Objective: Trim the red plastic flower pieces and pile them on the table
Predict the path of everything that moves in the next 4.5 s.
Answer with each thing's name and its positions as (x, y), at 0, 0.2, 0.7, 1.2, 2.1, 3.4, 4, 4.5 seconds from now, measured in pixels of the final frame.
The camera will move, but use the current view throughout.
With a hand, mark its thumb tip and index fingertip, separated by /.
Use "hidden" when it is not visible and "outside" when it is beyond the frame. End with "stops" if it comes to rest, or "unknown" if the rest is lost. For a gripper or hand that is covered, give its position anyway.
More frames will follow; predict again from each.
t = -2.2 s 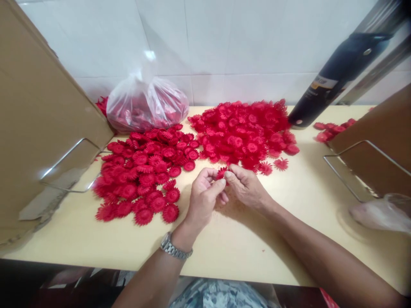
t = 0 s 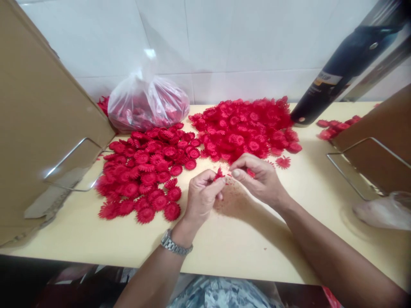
red plastic flower piece: (219, 175) (223, 177) (225, 178) (221, 177) (220, 182) (233, 173) hidden hidden
left hand: (226, 179)/(219, 189) (230, 181)/(220, 191) (226, 179)/(224, 189) (225, 178)/(224, 188) (222, 174)/(212, 191) (235, 176)/(229, 167) (167, 218)/(168, 208) (151, 201)/(153, 200)
right hand: (232, 171)/(232, 174) (229, 181)/(228, 182) (265, 148)/(263, 153) (225, 178)/(223, 180) (223, 179)/(223, 180) (235, 163)/(237, 171) (225, 176)/(219, 174) (206, 199)/(199, 201)

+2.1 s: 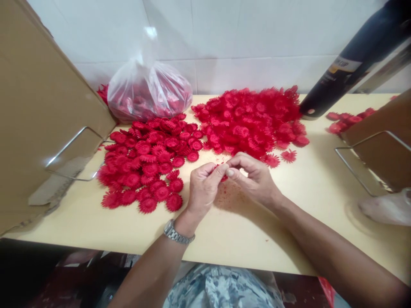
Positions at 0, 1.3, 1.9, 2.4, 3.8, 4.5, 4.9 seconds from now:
red plastic flower piece: (224, 174) (238, 165) hidden hidden hidden hidden hidden
red plastic flower piece: hidden hidden hidden (146, 197) (282, 197) outside outside
left hand: (226, 165)/(215, 183) (240, 168)/(234, 158) (169, 208)/(170, 199) (153, 191)/(155, 190) (271, 193)/(281, 198) (259, 190)/(253, 188) (262, 192)/(258, 193)
right hand: (227, 171)/(227, 172) (240, 155)/(241, 163) (229, 168)/(222, 166) (209, 191)/(202, 192) (285, 206)/(279, 202) outside outside

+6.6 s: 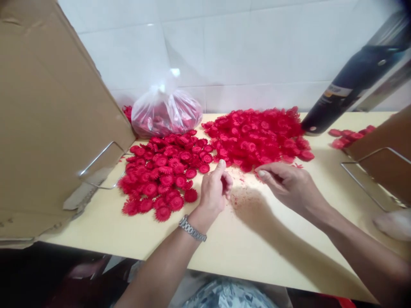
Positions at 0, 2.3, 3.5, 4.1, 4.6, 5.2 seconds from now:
left hand: (223, 161)/(229, 183) (214, 159)/(227, 145) (212, 157)/(220, 147) (210, 154)/(231, 142) (207, 154)/(225, 144) (213, 153)/(228, 143)
right hand: (262, 173)/(258, 176) (224, 146)/(220, 135) (215, 158)/(207, 135) (227, 153)/(211, 134) (215, 153)/(201, 148) (220, 151)/(213, 128)

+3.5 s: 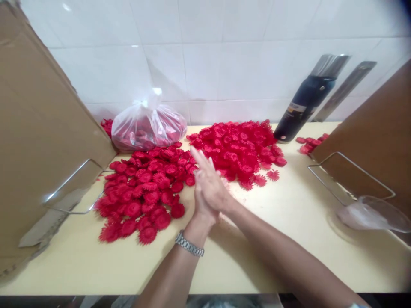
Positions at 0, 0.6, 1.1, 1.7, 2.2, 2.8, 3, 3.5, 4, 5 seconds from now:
red plastic flower piece: hidden hidden hidden hidden hidden hidden hidden (217, 184) (203, 192) (204, 208)
left hand: (198, 171)/(205, 160) (195, 168)/(214, 156) (192, 168)/(209, 157) (198, 166)/(212, 156) (202, 170)/(216, 160) (198, 171)/(220, 160) (197, 173)/(213, 161) (217, 175)/(223, 172) (215, 190)/(214, 189) (206, 205)/(211, 207)
right hand: (199, 173)/(191, 150) (210, 168)/(194, 149) (199, 167)/(187, 162) (203, 166)/(197, 143) unknown

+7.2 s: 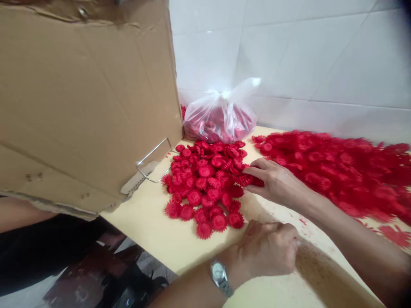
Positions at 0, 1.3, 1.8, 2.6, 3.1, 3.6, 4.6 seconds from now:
red plastic flower piece: hidden hidden hidden hidden (276, 215) (311, 238) (299, 225)
left hand: (294, 245)/(292, 244) (287, 238)/(284, 241) unknown
right hand: (245, 183)/(242, 174) (236, 174)/(234, 158) (189, 208)/(190, 206) (273, 196)/(265, 197) (346, 255)/(323, 249) (346, 249)/(322, 236) (317, 225)/(307, 220)

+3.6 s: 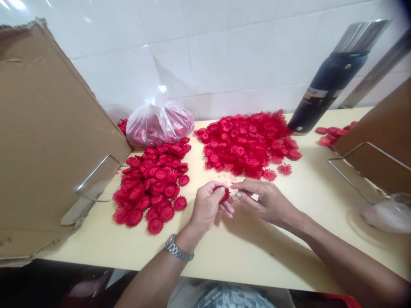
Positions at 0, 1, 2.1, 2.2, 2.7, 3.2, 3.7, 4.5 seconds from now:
red plastic flower piece: (223, 194) (219, 189) (222, 189) (224, 189) (218, 185) (215, 183) (221, 185) (223, 193)
left hand: (228, 188)/(228, 190) (218, 181)/(221, 188) (226, 188)/(230, 180) (226, 188)/(230, 180) (217, 184)/(218, 177) (215, 182)/(216, 175) (220, 186)/(223, 177) (225, 182)/(228, 191)
right hand: (239, 192)/(231, 191) (227, 184)/(222, 183) (229, 186)/(228, 192) (230, 186)/(230, 191) (236, 175)/(238, 180) (272, 157)/(281, 168) (247, 175)/(247, 178) (227, 197)/(229, 189)

